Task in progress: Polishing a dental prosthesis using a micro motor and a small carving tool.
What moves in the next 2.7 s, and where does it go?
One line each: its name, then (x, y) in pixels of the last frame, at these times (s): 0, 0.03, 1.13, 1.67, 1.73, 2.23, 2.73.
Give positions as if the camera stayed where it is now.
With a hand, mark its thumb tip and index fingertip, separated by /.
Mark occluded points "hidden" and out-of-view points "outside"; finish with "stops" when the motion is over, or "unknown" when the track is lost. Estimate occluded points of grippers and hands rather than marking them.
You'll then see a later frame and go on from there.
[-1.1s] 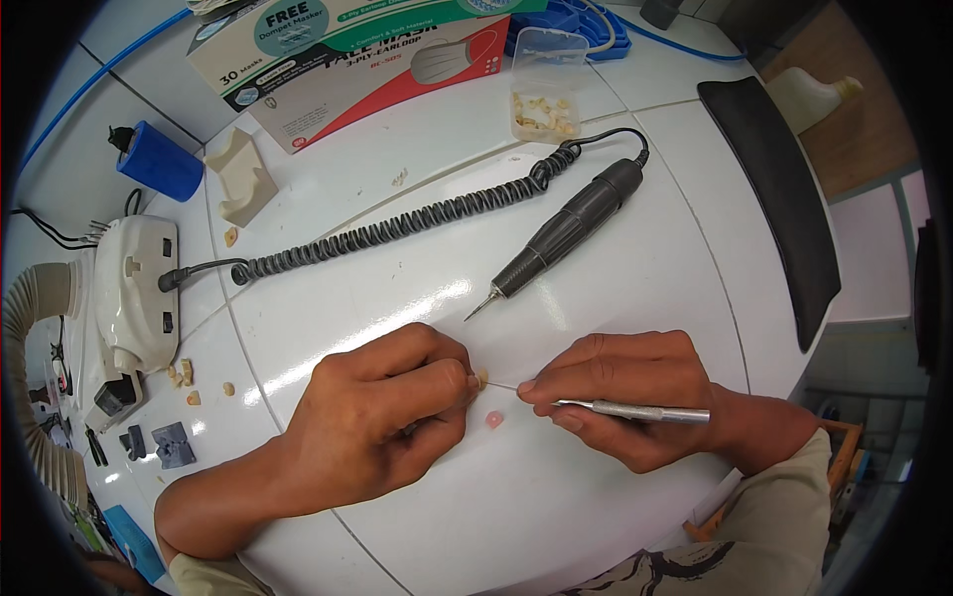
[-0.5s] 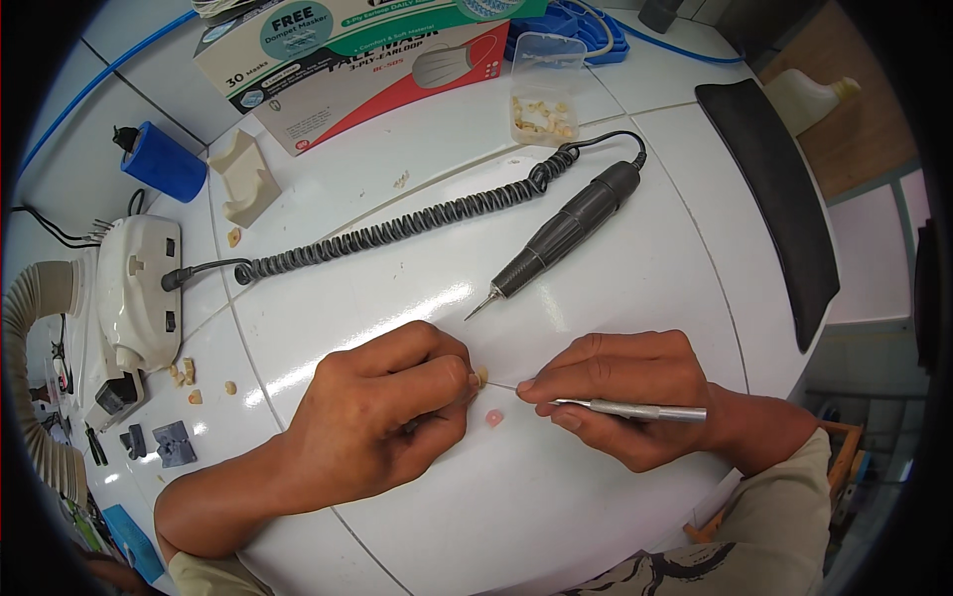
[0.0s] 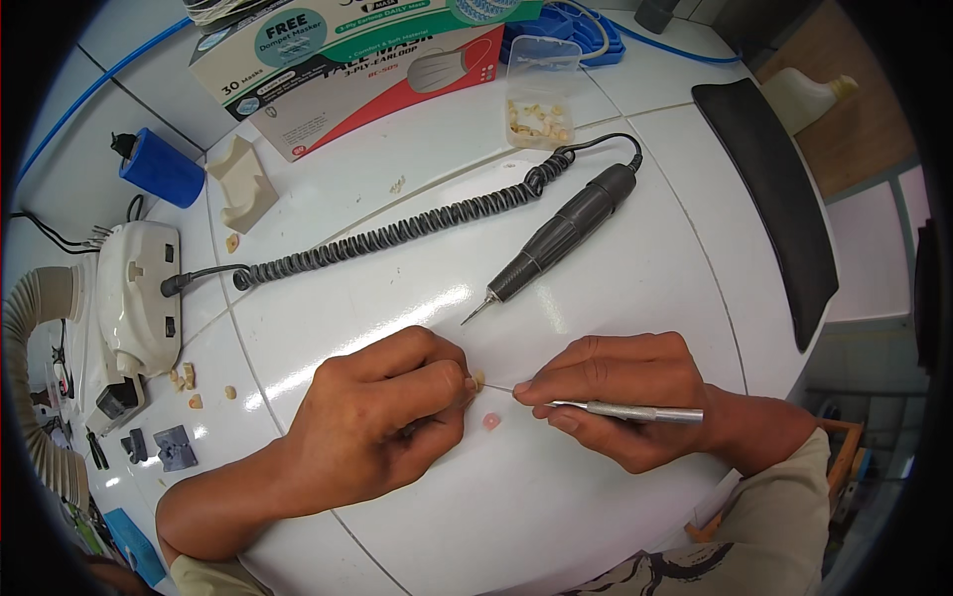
silver metal carving tool: (606, 409) (606, 409) (606, 408) (608, 410) (607, 412) (606, 401) (585, 247)
small beige dental prosthesis: (475, 381) (475, 382) (476, 382) (476, 384) (477, 386) (475, 372) (468, 326)
left hand: (454, 402)/(455, 404) (454, 402)/(455, 403) (454, 403)/(451, 407) (455, 405)/(452, 409) (456, 408)/(454, 410) (451, 396)/(449, 395) (457, 337)/(454, 321)

